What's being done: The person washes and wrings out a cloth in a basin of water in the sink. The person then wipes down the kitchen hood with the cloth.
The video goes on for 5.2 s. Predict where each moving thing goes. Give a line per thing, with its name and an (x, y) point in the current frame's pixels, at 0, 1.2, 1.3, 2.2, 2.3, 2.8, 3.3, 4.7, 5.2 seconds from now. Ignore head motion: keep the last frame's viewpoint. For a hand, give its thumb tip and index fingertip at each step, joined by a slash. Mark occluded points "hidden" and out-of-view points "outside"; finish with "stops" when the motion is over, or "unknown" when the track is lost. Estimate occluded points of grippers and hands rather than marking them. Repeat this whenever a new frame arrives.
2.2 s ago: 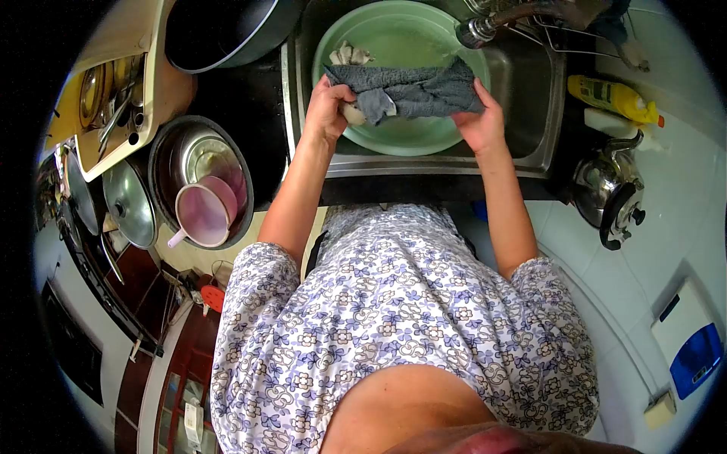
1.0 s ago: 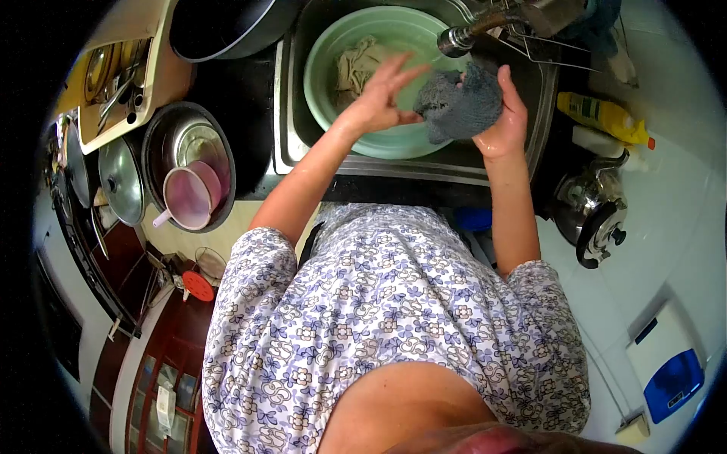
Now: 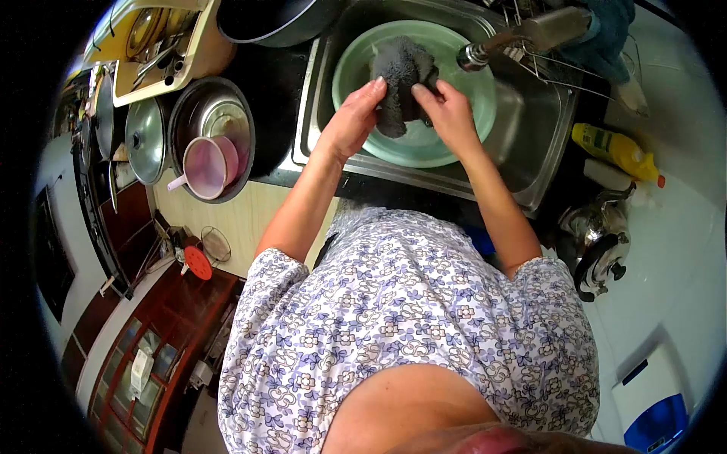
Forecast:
dark gray cloth: (401, 79) (354, 135) (369, 129) (280, 174) (258, 178) (144, 290) (131, 327) (57, 244) hidden
left hand: (380, 79)/(400, 81) (298, 121)/(317, 98) (303, 120)/(318, 95) (245, 190)/(251, 174) (231, 191)/(240, 167) (124, 279)/(124, 261) (125, 318)/(118, 316) (109, 278)/(110, 275) (100, 263)/(100, 261)
right hand: (421, 89)/(426, 96) (426, 131)/(418, 109) (431, 115)/(423, 95) (345, 130)/(313, 120) (294, 137)/(263, 128) (141, 296)/(141, 289) (116, 307)/(121, 303) (55, 245)/(56, 246) unknown

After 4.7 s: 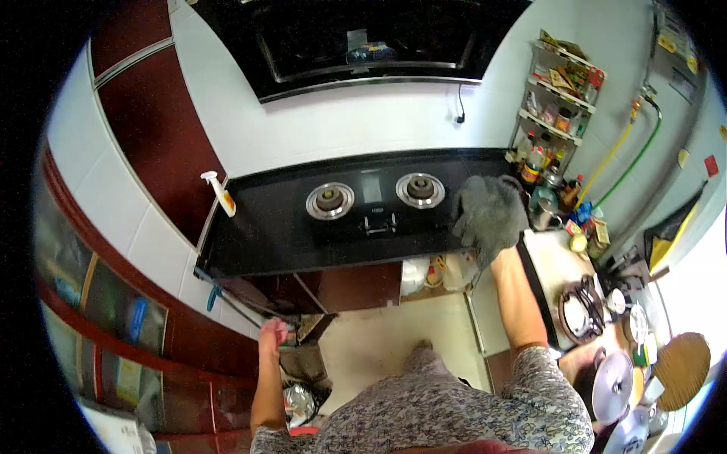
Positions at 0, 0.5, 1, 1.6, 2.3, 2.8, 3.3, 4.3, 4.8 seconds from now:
dark gray cloth: (488, 213) (468, 28) (325, 19) (467, 21) (267, 48) (342, 5) (318, 59) (396, 19) (349, 43)
left hand: (273, 324)/(279, 325) (299, 274)/(305, 274) (273, 213)/(278, 216) (268, 224)/(272, 224) (269, 225)/(273, 227) (261, 238)/(265, 238) (267, 233)/(270, 235) (275, 229)/(280, 233) (289, 201)/(294, 205)
right hand: (487, 187)/(477, 191) (455, 23)/(460, 21) (318, 26)/(313, 16) (448, 9)/(456, 4) (261, 57)/(255, 44) (326, 14)/(327, 3) (313, 58)/(310, 55) (377, 26)/(383, 14) (337, 48)/(340, 39)

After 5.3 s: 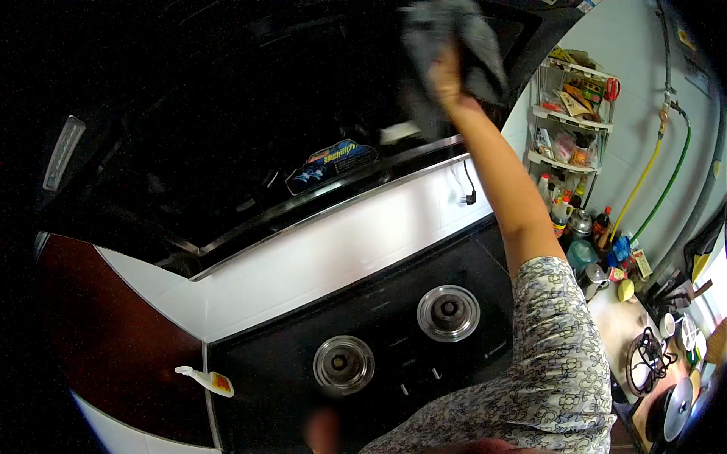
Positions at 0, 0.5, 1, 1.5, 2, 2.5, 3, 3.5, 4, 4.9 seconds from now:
dark gray cloth: (452, 51) (509, 43) (283, 79) (489, 47) (479, 24) (489, 23) (531, 48) outside outside hidden
left hand: (323, 413)/(326, 409) (332, 408)/(333, 405) (325, 408)/(329, 405) (321, 411)/(327, 410) (327, 409)/(332, 407) (326, 413)/(330, 412) (338, 422)/(343, 420) (349, 380)/(351, 380) (357, 384)/(362, 384) (302, 434)/(309, 430)
right hand: (394, 68)/(385, 47) (465, 42)/(466, 33) (253, 83)/(253, 69) (458, 28)/(457, 9) (430, 5)/outside (438, 18)/outside (493, 19)/(506, 7) outside outside unknown

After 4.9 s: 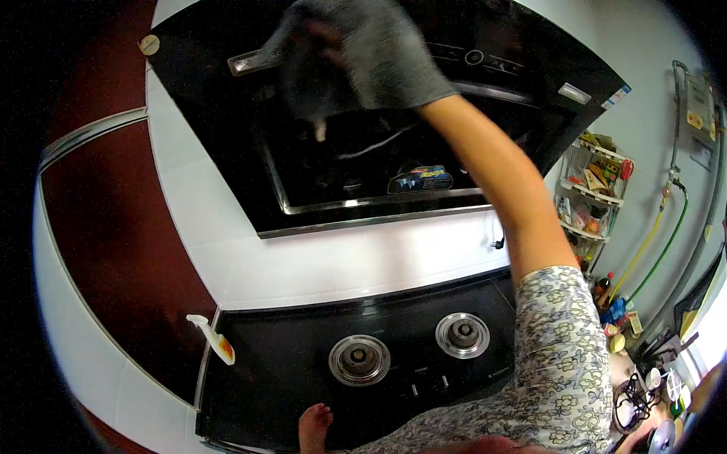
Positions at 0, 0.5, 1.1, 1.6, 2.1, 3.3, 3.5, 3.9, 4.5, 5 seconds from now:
dark gray cloth: (358, 57) (548, 102) (418, 37) (609, 96) (386, 25) (179, 129) (217, 187) (184, 144) (256, 229) (325, 238)
left hand: (313, 405)/(320, 404) (317, 394)/(322, 394) (327, 392)/(332, 394) (346, 394)/(356, 393) (330, 406)/(335, 404) (302, 403)/(311, 403) (299, 410)/(307, 409) (291, 418)/(299, 416) (294, 420)/(300, 418) (296, 422)/(303, 420)
right hand: (345, 5)/(322, 1) (528, 54)/(536, 49) (393, 35)/outside (580, 64)/(592, 55) (349, 21)/outside (165, 132)/(145, 114) (201, 185)/(199, 169) (155, 132)/(140, 110) (247, 236)/(239, 227) (311, 247)/(305, 236)

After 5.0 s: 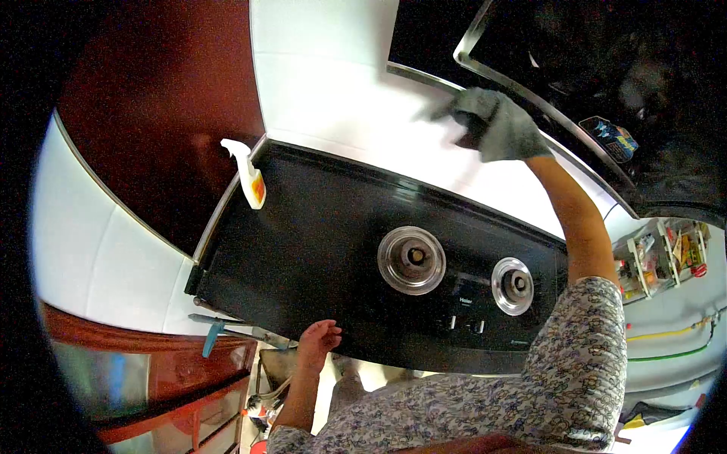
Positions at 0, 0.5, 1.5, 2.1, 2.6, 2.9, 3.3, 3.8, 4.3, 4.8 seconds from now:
dark gray cloth: (494, 123) (392, 79) (619, 222) (531, 227) (488, 266) (509, 267) (518, 118) (531, 127) (640, 208) (614, 203)
left hand: (324, 324)/(332, 323) (316, 323)/(324, 321) (419, 319)/(424, 317) (449, 230)/(470, 231) (483, 278)/(493, 271) (496, 277)/(502, 273) (367, 301)/(381, 296) (347, 322)/(354, 319) (422, 305)/(425, 304) (464, 305)/(465, 304)
right hand: (469, 121)/(467, 102) (374, 92)/(361, 66) (612, 206)/(622, 200) (585, 222)/(575, 213) (508, 292)/(506, 271) (514, 272)/(505, 261) (503, 148)/(505, 135) (546, 143)/(535, 130) (630, 207)/(640, 204) (615, 190)/(607, 189)

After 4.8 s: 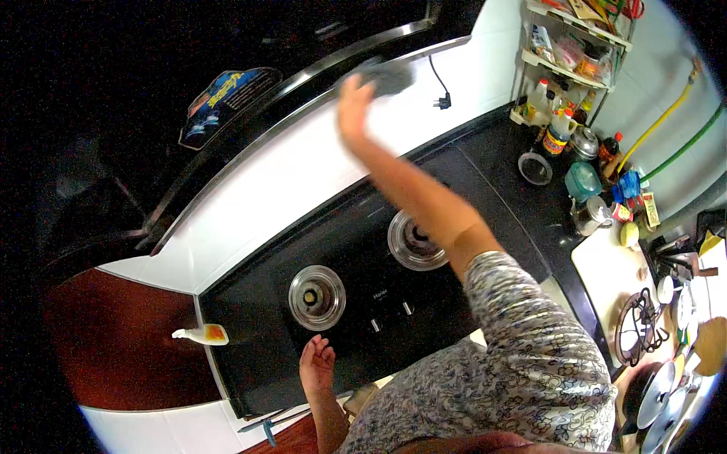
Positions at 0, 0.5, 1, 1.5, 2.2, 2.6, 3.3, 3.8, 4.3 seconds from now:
dark gray cloth: (384, 78) (452, 51) outside (485, 15) hidden hidden hidden hidden hidden
left hand: (308, 344)/(316, 339) (314, 352)/(320, 347) (310, 346)/(318, 341) (313, 347)/(320, 343) (315, 346)/(324, 340) (317, 351)/(325, 350) (315, 347)/(322, 341) (324, 336)/(331, 333) (320, 341)/(327, 338)
right hand: (353, 76)/(363, 77) (430, 38)/(432, 46) outside outside/(470, 6) unknown

